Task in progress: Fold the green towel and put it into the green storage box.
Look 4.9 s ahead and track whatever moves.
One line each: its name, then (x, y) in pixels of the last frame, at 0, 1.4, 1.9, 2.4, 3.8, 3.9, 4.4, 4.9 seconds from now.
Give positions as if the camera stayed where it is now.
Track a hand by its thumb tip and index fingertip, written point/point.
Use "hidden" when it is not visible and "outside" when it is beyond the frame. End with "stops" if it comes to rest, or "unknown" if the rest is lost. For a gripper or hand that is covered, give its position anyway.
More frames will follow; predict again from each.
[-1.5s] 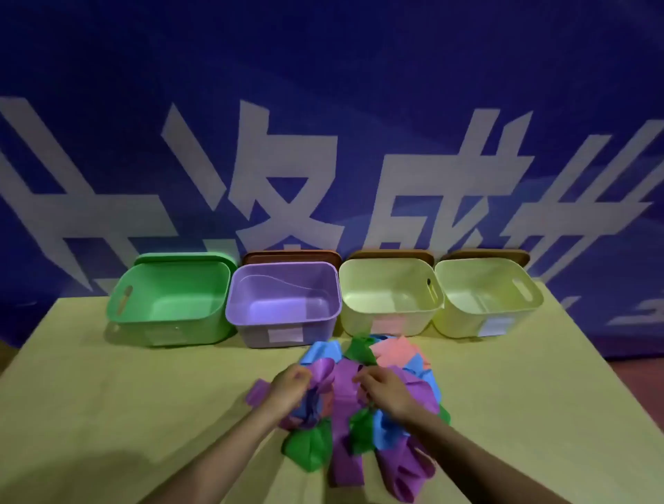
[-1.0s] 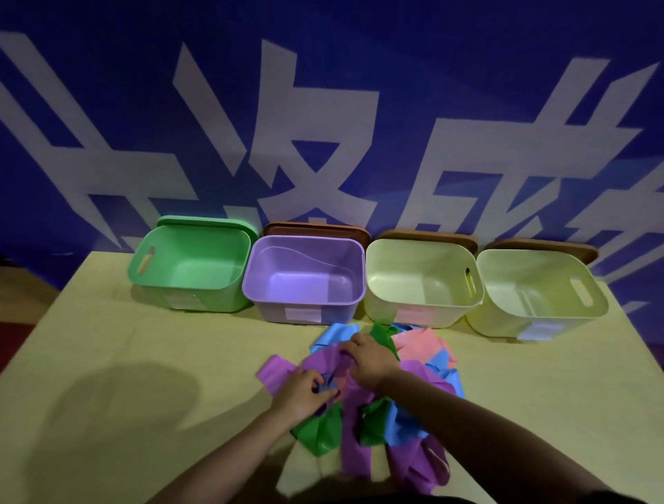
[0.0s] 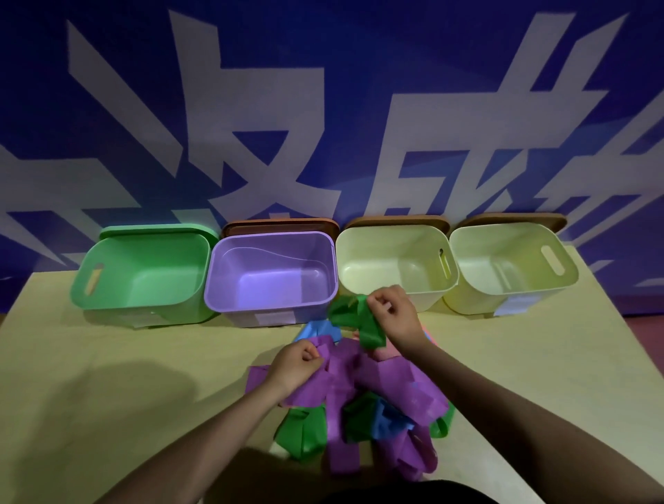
green elastic band: (358, 317) (412, 328) (330, 333) (138, 385) (157, 321) (152, 313) (139, 297) (138, 303)
left hand: (318, 361)/(318, 362) (387, 298)/(403, 306) (294, 287)/(285, 311) (122, 284)/(113, 302) (75, 232)/(89, 237) (54, 223)/(67, 225) (36, 223)/(49, 222) (51, 240)/(56, 241)
right hand: (368, 299)/(369, 308) (455, 358)/(445, 357) (388, 322)/(372, 313) (197, 313)/(167, 335) (188, 365)/(199, 339) (198, 365)/(209, 339) (222, 356)/(228, 348) (206, 348)/(205, 341)

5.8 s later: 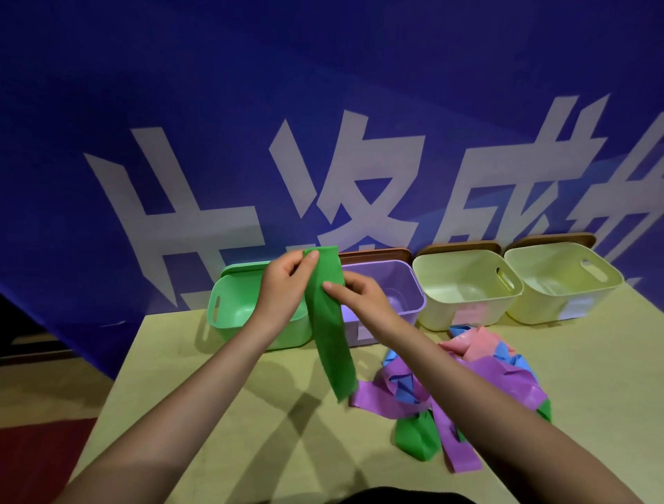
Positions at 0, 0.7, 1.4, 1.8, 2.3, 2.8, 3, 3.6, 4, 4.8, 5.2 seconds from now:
green elastic band: (330, 322) (320, 291) (313, 291) (307, 293) (294, 301) (320, 303) (325, 310) (337, 305) (342, 336) (343, 333) (352, 330)
left hand: (315, 249)/(312, 274) (307, 234)/(324, 233) (279, 228)/(293, 228) (247, 224)/(258, 223) (233, 226)/(248, 223) (303, 244)/(320, 243) (315, 254)/(334, 251) (325, 275)/(334, 271) (323, 280)/(340, 275) (339, 280)/(355, 283) (342, 282)/(360, 285)
right hand: (324, 285)/(318, 283) (314, 292)/(311, 286) (317, 298)/(323, 314) (334, 316)/(340, 331) (339, 360)/(345, 363) (347, 319)/(342, 310) (343, 267)/(340, 260) (339, 260)/(341, 258) (353, 273)/(336, 268) (344, 283)/(344, 278) (354, 281)/(352, 277)

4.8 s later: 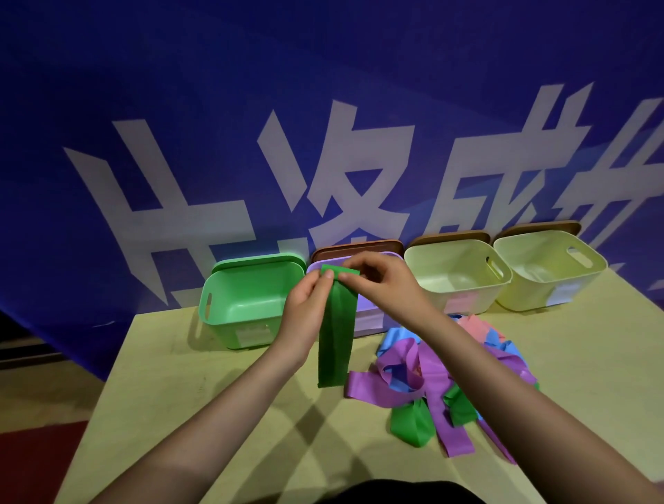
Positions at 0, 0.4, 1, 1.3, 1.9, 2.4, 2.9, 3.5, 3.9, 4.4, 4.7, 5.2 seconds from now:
green elastic band: (337, 324) (346, 321) (344, 326) (346, 316) (354, 316) (347, 320) (347, 322) (355, 326) (354, 316) (359, 323) (356, 315) (354, 327)
left hand: (332, 271)/(347, 274) (334, 274)/(353, 276) (338, 271)/(353, 274) (334, 266)/(348, 267) (347, 272)/(361, 281) (342, 274)/(356, 274) (344, 275)/(354, 275) (349, 272)/(364, 285) (349, 278)/(362, 283) (356, 282)/(367, 282) (353, 281)/(362, 283) (347, 275)/(363, 285)
right hand: (337, 274)/(336, 269) (346, 272)/(345, 268) (346, 278)/(340, 270) (354, 268)/(349, 261) (358, 266)/(359, 266) (359, 269)/(358, 262) (361, 271)/(351, 262) (364, 278)/(366, 278) (363, 277)/(355, 271) (367, 278)/(366, 279) (362, 279)/(363, 280) (363, 281)/(360, 273)

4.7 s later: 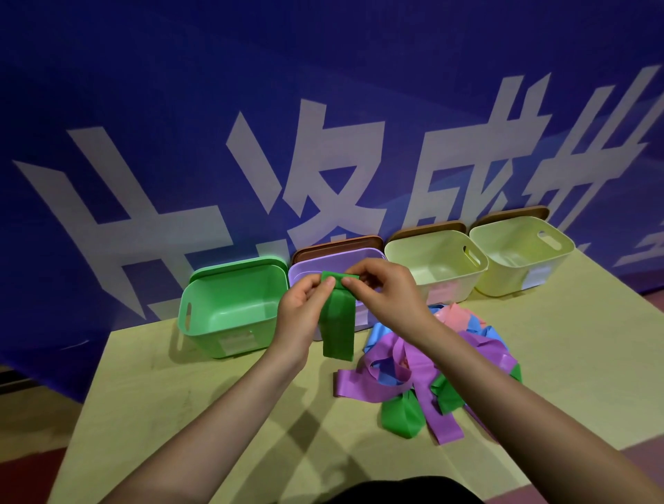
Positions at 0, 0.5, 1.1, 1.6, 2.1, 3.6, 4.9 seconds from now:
left hand: (333, 281)/(342, 282) (326, 275)/(343, 284) (334, 282)/(346, 285) (332, 288)/(343, 291) (323, 285)/(337, 287) (327, 290)/(342, 287) (337, 292)/(353, 292)
right hand: (342, 278)/(343, 279) (343, 280)/(340, 272) (344, 281)/(340, 277) (346, 283)/(344, 279) (346, 271)/(333, 271) (358, 275)/(340, 269) (370, 282)/(347, 277)

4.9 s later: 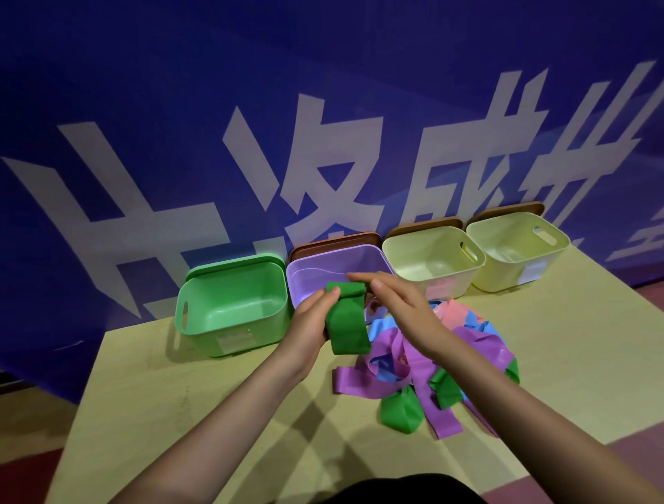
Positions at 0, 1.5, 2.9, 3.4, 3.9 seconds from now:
left hand: (338, 289)/(354, 289) (341, 288)/(357, 292) (333, 291)/(355, 295) (349, 316)/(356, 317) (340, 306)/(348, 314)
right hand: (372, 279)/(348, 274) (352, 296)/(342, 282) (348, 298)/(345, 297) (356, 294)/(354, 289) (350, 299)/(347, 286)

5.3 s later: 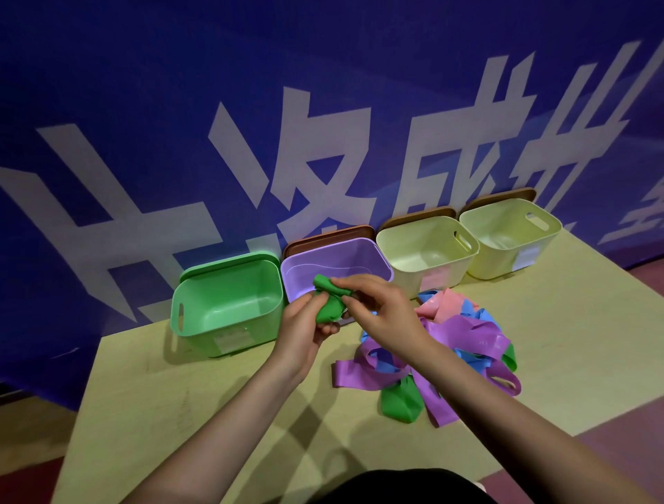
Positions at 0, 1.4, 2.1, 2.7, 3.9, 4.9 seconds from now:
green elastic band: (331, 298) (331, 298) (335, 293) (328, 297) (229, 285) (205, 318)
left hand: (326, 293)/(339, 295) (328, 283)/(338, 298) (322, 293)/(338, 295) (320, 298)/(327, 288) (222, 289)/(231, 281) (179, 304)/(190, 305)
right hand: (346, 296)/(332, 278) (340, 287)/(339, 300) (339, 298)/(345, 293) (336, 294)/(333, 294) (233, 287)/(234, 281) (209, 319)/(215, 319)

